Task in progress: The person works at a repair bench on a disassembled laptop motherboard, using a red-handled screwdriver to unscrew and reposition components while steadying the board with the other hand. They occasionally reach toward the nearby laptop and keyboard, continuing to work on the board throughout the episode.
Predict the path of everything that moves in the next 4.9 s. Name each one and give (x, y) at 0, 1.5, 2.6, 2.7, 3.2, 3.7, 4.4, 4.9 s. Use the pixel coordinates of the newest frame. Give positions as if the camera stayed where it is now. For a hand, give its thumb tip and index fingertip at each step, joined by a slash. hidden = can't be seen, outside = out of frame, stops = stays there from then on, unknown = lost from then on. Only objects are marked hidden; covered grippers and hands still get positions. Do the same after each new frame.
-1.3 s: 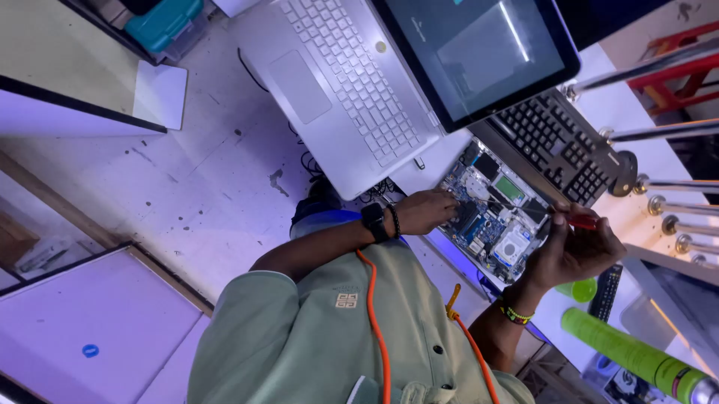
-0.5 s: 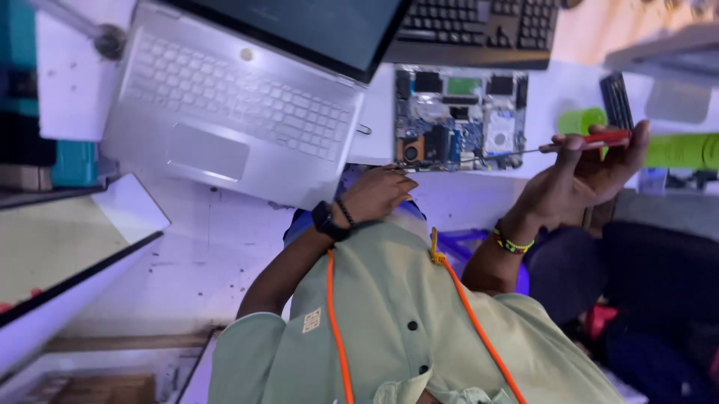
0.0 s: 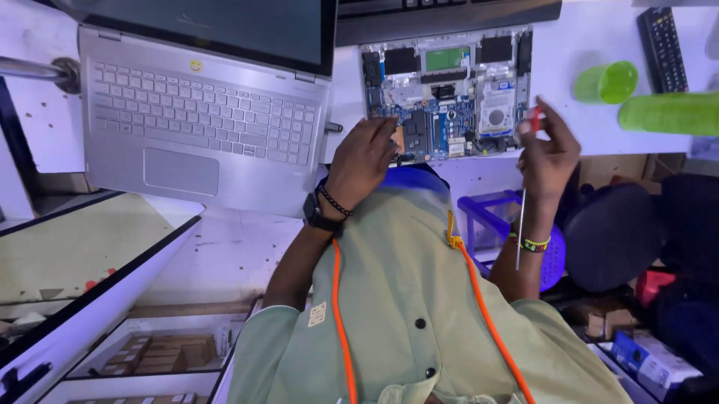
red-handled screwdriver: (530, 151) (555, 95) (558, 95) (557, 96) (554, 92) (552, 96) (550, 88) (573, 60)
left hand: (401, 145)/(398, 118) (404, 60)/(384, 43) (487, 60)/(487, 42) (494, 61)/(501, 40) (500, 52)/(533, 32) (527, 50)/(532, 48) (516, 64)/(526, 48) (437, 143)/(426, 117)
right hand: (524, 125)/(541, 101) (553, 80)/(545, 72) (557, 76)/(549, 72) (555, 77)/(547, 74) (551, 76)/(544, 73) (550, 78)/(543, 74) (547, 77)/(546, 74) (579, 37)/(556, 44)

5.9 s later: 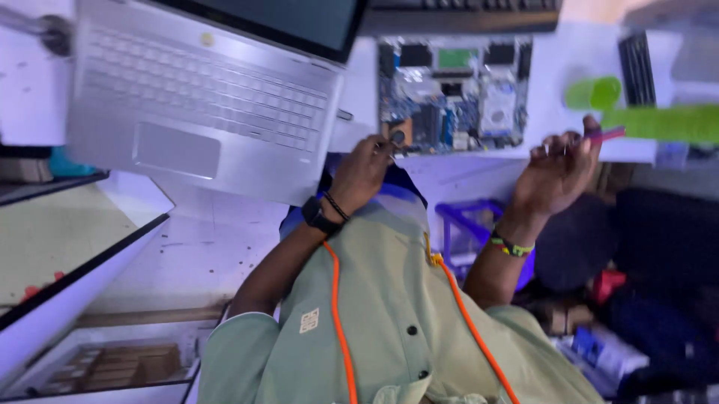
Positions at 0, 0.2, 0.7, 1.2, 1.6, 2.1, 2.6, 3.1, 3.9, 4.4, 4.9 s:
red-handled screwdriver: (565, 144) (594, 153) (572, 126) (567, 114) (566, 114) (565, 112) (579, 122) (557, 129) (553, 110) (450, 123) (420, 140)
left hand: (388, 158)/(391, 146) (385, 157)/(391, 139) (387, 160)/(392, 139) (388, 160)/(390, 141) (388, 159)/(389, 143) (388, 160)/(389, 143) (387, 160)/(389, 143) (391, 152)/(390, 133) (324, 167)/(309, 189) (178, 167)/(144, 173) (187, 171)/(185, 198)
right hand: (588, 144)/(591, 119) (606, 160)/(611, 147) (584, 125)/(584, 121) (583, 114)/(583, 111) (580, 112)/(580, 109) (579, 113)/(579, 108) (598, 121)/(595, 119) (559, 124)/(565, 124) (569, 89)/(566, 98) (460, 92)/(437, 98) (422, 119)/(406, 127)

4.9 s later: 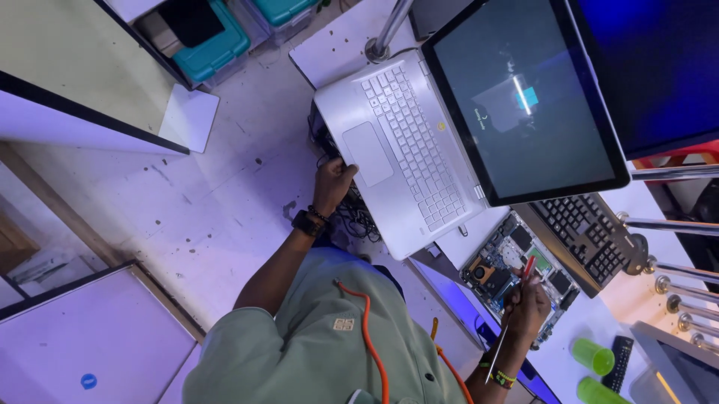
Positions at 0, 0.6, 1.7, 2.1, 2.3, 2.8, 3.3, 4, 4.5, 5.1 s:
red-handled screwdriver: (520, 288) (498, 338) (449, 301) (456, 299) (466, 301) (527, 313) (612, 344) (579, 279) (574, 281) (558, 272)
left hand: (357, 167)/(338, 179) (354, 170)/(356, 166) (364, 163)/(356, 170) (383, 181)/(368, 201) (390, 190)/(380, 218) (437, 289)/(426, 296) (471, 296)/(480, 287) (458, 277)/(474, 266) stops
right hand: (536, 278)/(515, 274) (501, 328)/(493, 313) (455, 294)/(434, 283) (470, 295)/(441, 283) (472, 288)/(463, 277) (531, 315)/(533, 299) (601, 346)/(608, 339) (565, 270)/(564, 275) (560, 272)/(560, 277) (546, 273)/(544, 269)

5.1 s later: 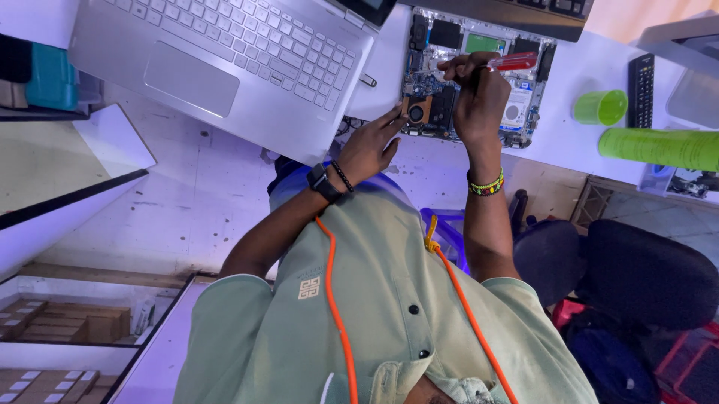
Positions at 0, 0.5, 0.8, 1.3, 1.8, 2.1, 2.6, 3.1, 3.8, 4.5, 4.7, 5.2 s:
red-handled screwdriver: (485, 65) (488, 34) (491, 46) (478, 67) (465, 144) (460, 176) (406, 113) (365, 106) (375, 118) (418, 98) (443, 121) (597, 194)
left hand: (398, 139)/(407, 116) (426, 76)/(430, 34) (504, 62)/(515, 21) (488, 67)/(501, 38) (456, 119)/(457, 88) (464, 138)/(463, 123) (396, 72)/(410, 56) (335, 91)/(361, 67) (325, 103)/(359, 26) (432, 122)/(441, 36) (457, 139)/(463, 78) (428, 133)/(434, 114)
right hand: (475, 75)/(465, 74) (470, 39)/(469, 41) (465, 56)/(465, 45) (494, 81)/(490, 53) (438, 85)/(447, 78) (459, 114)/(480, 106) (406, 137)/(406, 126) (401, 121)/(406, 119) (394, 132)/(395, 131) (433, 157)/(441, 124) (474, 171)/(466, 149) (644, 216)/(637, 192)

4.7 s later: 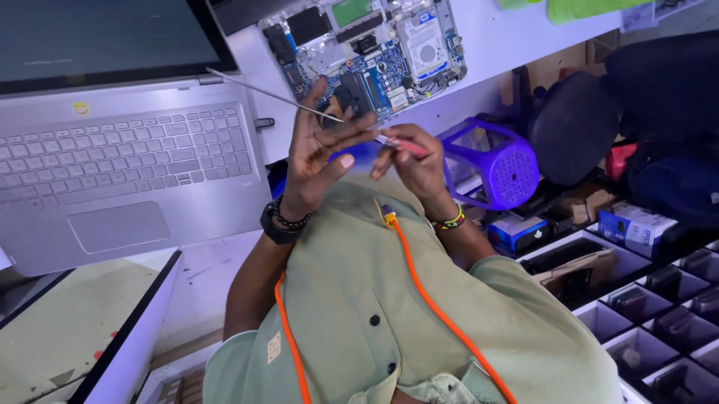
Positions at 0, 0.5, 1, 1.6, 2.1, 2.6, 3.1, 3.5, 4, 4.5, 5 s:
red-handled screwdriver: (343, 122) (545, 101) (511, 89) (486, 115) (495, 126) (495, 116) (461, 120) (466, 115) (467, 120) (463, 119) (478, 114)
left hand: (351, 158)/(322, 87) (342, 134)/(336, 111) (343, 137)/(335, 112) (381, 111)/(390, 94) (389, 106)/(389, 74) (380, 113)/(387, 100) (399, 113)/(404, 103) (418, 115)/(420, 107) (439, 94)/(445, 82) (440, 95)/(443, 78) (423, 111)/(423, 98)
right hand: (401, 155)/(384, 133) (606, 105)/(588, 79) (545, 86)/(536, 56) (499, 101)/(478, 106) (510, 99)/(488, 116) (498, 88)/(479, 102) (443, 109)/(433, 114) (448, 108)/(454, 112) (448, 115)/(464, 122) (444, 117)/(461, 124) (460, 97)/(479, 116)

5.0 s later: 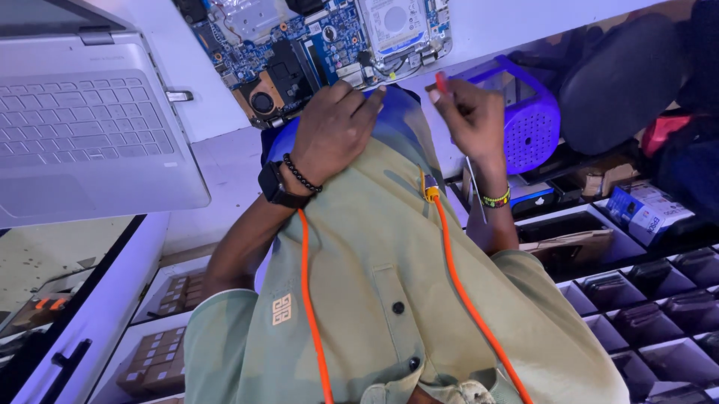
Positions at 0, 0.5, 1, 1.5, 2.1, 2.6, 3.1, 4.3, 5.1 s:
red-handled screwdriver: (453, 114) (585, 113) (561, 109) (593, 77) (566, 101) (507, 108) (558, 67) (529, 135) (508, 132)
left hand: (380, 106)/(380, 89) (339, 138)/(338, 125) (338, 146)/(337, 133) (336, 143)/(334, 132) (326, 143)/(322, 130) (293, 146)/(290, 130) (259, 127)/(254, 106) (292, 153)/(286, 129) (294, 154)/(285, 132)
right hand: (434, 90)/(454, 116) (642, 119)/(621, 82) (607, 134)/(598, 100) (643, 96)/(662, 46) (596, 129)/(602, 89) (525, 118)/(530, 75) (575, 80)/(578, 15) (551, 166)/(551, 116) (525, 161)/(530, 116)

